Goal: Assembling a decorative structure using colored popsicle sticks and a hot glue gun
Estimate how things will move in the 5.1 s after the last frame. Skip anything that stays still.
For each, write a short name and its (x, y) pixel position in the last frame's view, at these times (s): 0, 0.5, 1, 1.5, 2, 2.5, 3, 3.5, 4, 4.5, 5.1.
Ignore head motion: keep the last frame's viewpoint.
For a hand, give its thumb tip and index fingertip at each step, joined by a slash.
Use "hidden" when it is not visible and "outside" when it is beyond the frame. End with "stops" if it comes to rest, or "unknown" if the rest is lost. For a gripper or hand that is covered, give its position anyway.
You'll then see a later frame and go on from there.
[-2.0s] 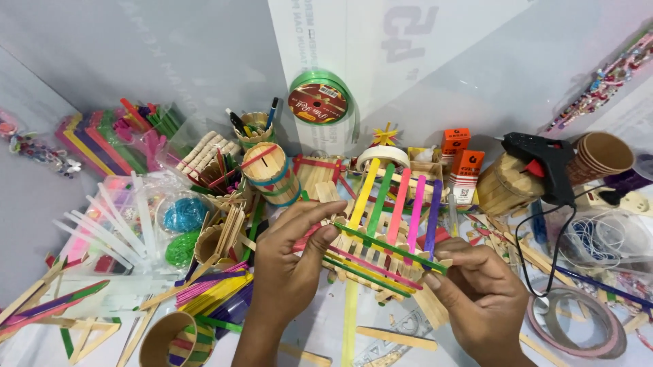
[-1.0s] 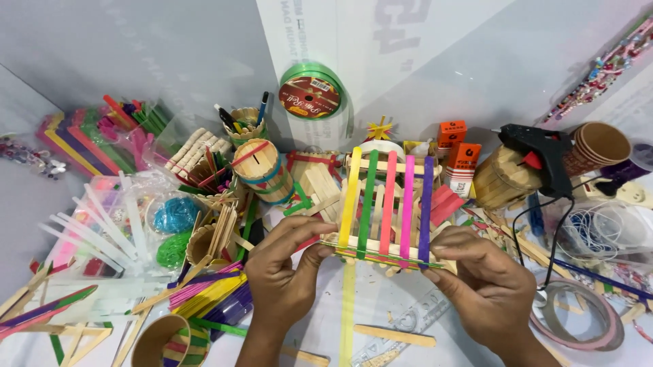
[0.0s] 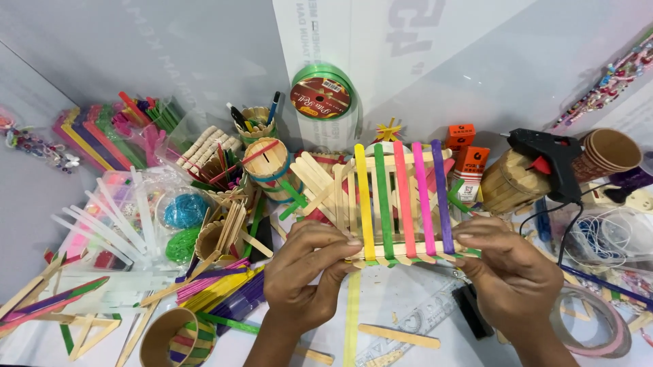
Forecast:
multicolored popsicle stick structure: (396, 206) (400, 208) (401, 209) (401, 210) (396, 208) (363, 226) (377, 232) (384, 236) (383, 233) (384, 236) (388, 212)
left hand: (354, 260)/(356, 244) (347, 260)/(353, 251) (347, 259)/(351, 252) (344, 258)/(351, 252) (353, 260)/(351, 238) (315, 230)/(314, 209) (333, 238)/(335, 216) (342, 243)/(343, 222) (339, 247)/(340, 226) (339, 242)/(338, 218) (325, 248)/(340, 231)
right hand: (454, 258)/(466, 239) (459, 263)/(467, 246) (458, 266)/(466, 251) (457, 268)/(465, 252) (451, 261)/(465, 236) (454, 246)/(459, 217) (450, 240)/(462, 217) (451, 242)/(469, 214) (447, 242)/(468, 217) (431, 254)/(436, 250) (438, 251)/(440, 231)

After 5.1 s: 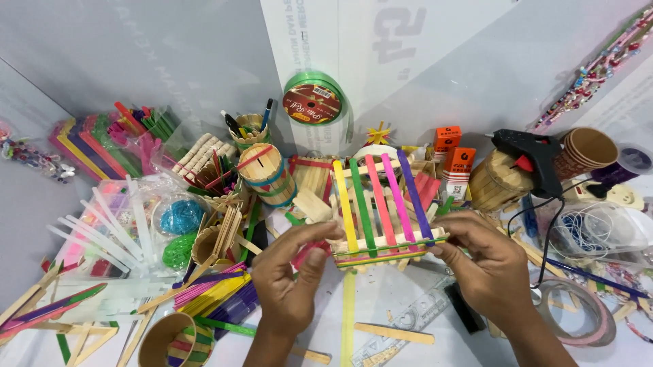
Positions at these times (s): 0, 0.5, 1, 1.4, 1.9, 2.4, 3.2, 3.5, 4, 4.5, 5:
multicolored popsicle stick structure: (382, 212) (371, 237) (365, 251) (356, 248) (355, 249) (353, 251) (358, 234) (362, 226) (372, 221) (377, 216) (373, 215)
left hand: (321, 247)/(335, 231) (309, 219)/(315, 197) (316, 225)/(321, 215) (322, 229)/(330, 235) (321, 233)/(330, 226) (326, 234)/(331, 227) (331, 233)/(331, 222) (354, 239)/(352, 219) (368, 277)/(369, 224) (327, 264)/(345, 286) (319, 185)/(323, 154)
right hand: (430, 248)/(432, 228) (436, 233)/(425, 222) (422, 211)/(398, 198) (406, 195)/(380, 189) (394, 193)/(380, 189) (389, 198)/(381, 188) (416, 184)/(396, 185) (406, 194)/(400, 193) (399, 176)/(396, 172) (383, 166)/(376, 168) (432, 162)/(416, 154)

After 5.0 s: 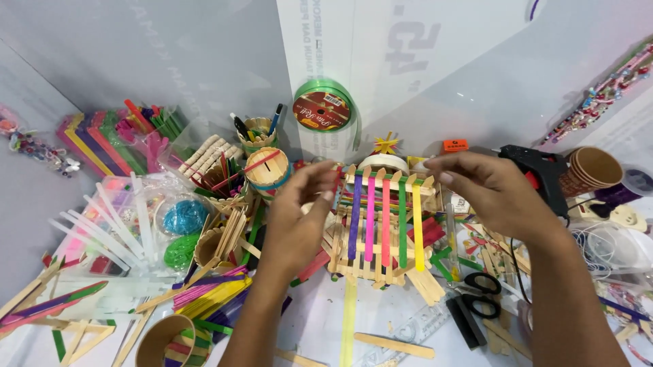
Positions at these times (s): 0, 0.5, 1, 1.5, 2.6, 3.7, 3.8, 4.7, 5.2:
multicolored popsicle stick structure: (382, 226) (384, 228) (386, 227) (384, 227) (385, 226) (386, 231) (384, 233) (385, 254) (389, 254)
left hand: (329, 194)/(333, 163) (344, 205)/(351, 191) (376, 216)/(325, 154) (372, 217)/(325, 153) (373, 221)/(325, 156) (344, 197)/(339, 181) (342, 197)/(338, 181) (345, 214)/(346, 195) (378, 236)/(347, 161)
right hand: (442, 176)/(426, 167) (428, 200)/(415, 190) (399, 219)/(414, 143) (390, 215)/(410, 145) (392, 210)/(413, 141) (421, 196)/(418, 192) (422, 199)/(424, 196) (429, 221)/(431, 217) (426, 220)/(433, 219)

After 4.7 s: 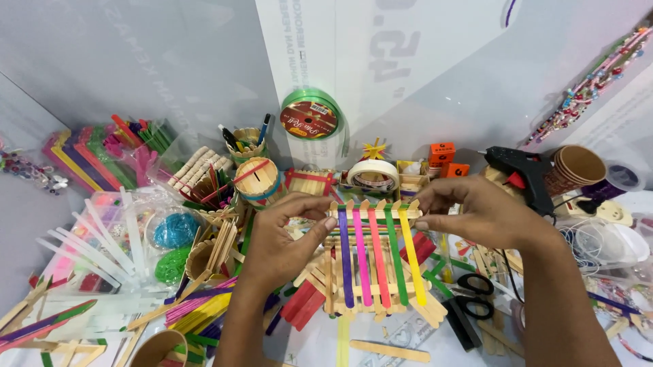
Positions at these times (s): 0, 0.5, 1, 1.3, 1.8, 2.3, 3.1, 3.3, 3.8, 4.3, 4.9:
multicolored popsicle stick structure: (374, 259) (377, 259) (375, 258) (374, 258) (376, 258) (374, 256) (375, 259) (375, 259) (376, 263) (385, 267) (377, 250)
left hand: (333, 220)/(334, 201) (366, 241)/(333, 168) (366, 241)/(336, 168) (366, 240)/(336, 167) (366, 241)/(337, 167) (366, 241)/(345, 173) (344, 217)/(330, 171) (335, 213)/(335, 192) (339, 222)/(343, 206) (350, 279)/(345, 256) (337, 216)/(333, 199)
right hand: (417, 224)/(420, 219) (415, 223)/(422, 222) (416, 227)/(421, 222) (417, 223)/(404, 173) (402, 238)/(389, 177) (401, 238)/(394, 202) (403, 208)/(396, 201) (429, 210)/(412, 200) (421, 219)/(408, 212) (431, 235)/(423, 232) (415, 202)/(408, 204)

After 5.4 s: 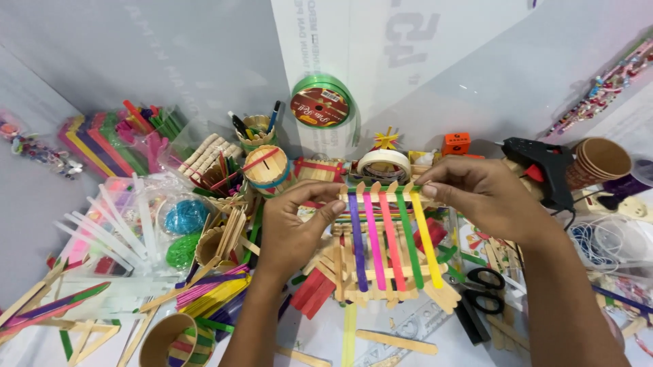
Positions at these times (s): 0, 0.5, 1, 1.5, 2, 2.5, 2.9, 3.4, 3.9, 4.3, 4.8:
multicolored popsicle stick structure: (388, 245) (382, 249) (390, 256) (390, 257) (393, 257) (394, 257) (393, 255) (394, 251) stops
red popsicle stick: (260, 159) (260, 159) (260, 159) (258, 166) (237, 145) (310, 146) (384, 210) (373, 248) (374, 240) (367, 239) (362, 247)
left hand: (343, 203)/(341, 189) (343, 208)/(343, 195) (354, 210)/(354, 195) (355, 217)/(356, 202) (357, 213)/(358, 197) (359, 216)/(357, 200) (357, 215)/(359, 192) (356, 217)/(357, 189) (353, 212)/(356, 190) (348, 209)/(359, 201) (351, 211)/(362, 205)
right hand: (430, 187)/(418, 187) (450, 180)/(438, 175) (357, 166)/(350, 154) (268, 162)/(268, 161) (268, 154)/(267, 156) (341, 177)/(330, 169) (408, 266)/(391, 231) (387, 294)/(375, 273) (386, 288)/(376, 246) (375, 290)/(361, 243) (350, 307)/(346, 251)

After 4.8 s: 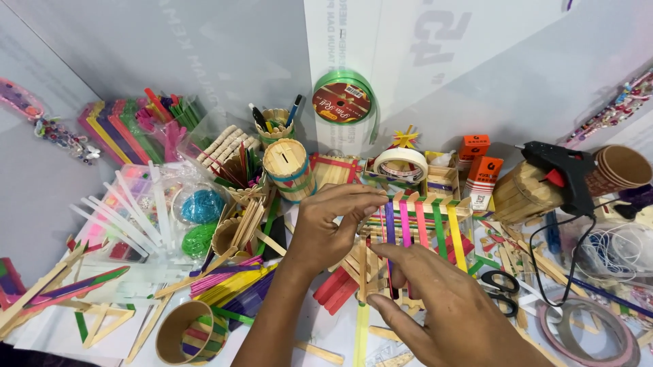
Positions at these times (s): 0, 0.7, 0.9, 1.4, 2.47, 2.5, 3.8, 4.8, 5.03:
red popsicle stick: (385, 241) (385, 250) (384, 250) (384, 252) (384, 251) (385, 251) (385, 250) (413, 248) (479, 229)
left hand: (375, 206)/(385, 199) (374, 205)/(385, 197) (374, 206)/(385, 196) (373, 206)/(385, 195) (373, 205)/(385, 196) (373, 205)/(385, 197) (376, 206)/(382, 197) (376, 205)/(375, 199) (372, 202)/(371, 198)
right hand: (372, 300)/(370, 244) (367, 318)/(381, 270) (364, 319)/(377, 268) (374, 321)/(382, 273) (374, 315)/(379, 272) (374, 315)/(379, 272) (374, 315)/(383, 274) (411, 315)/(420, 280) (486, 309)/(484, 269)

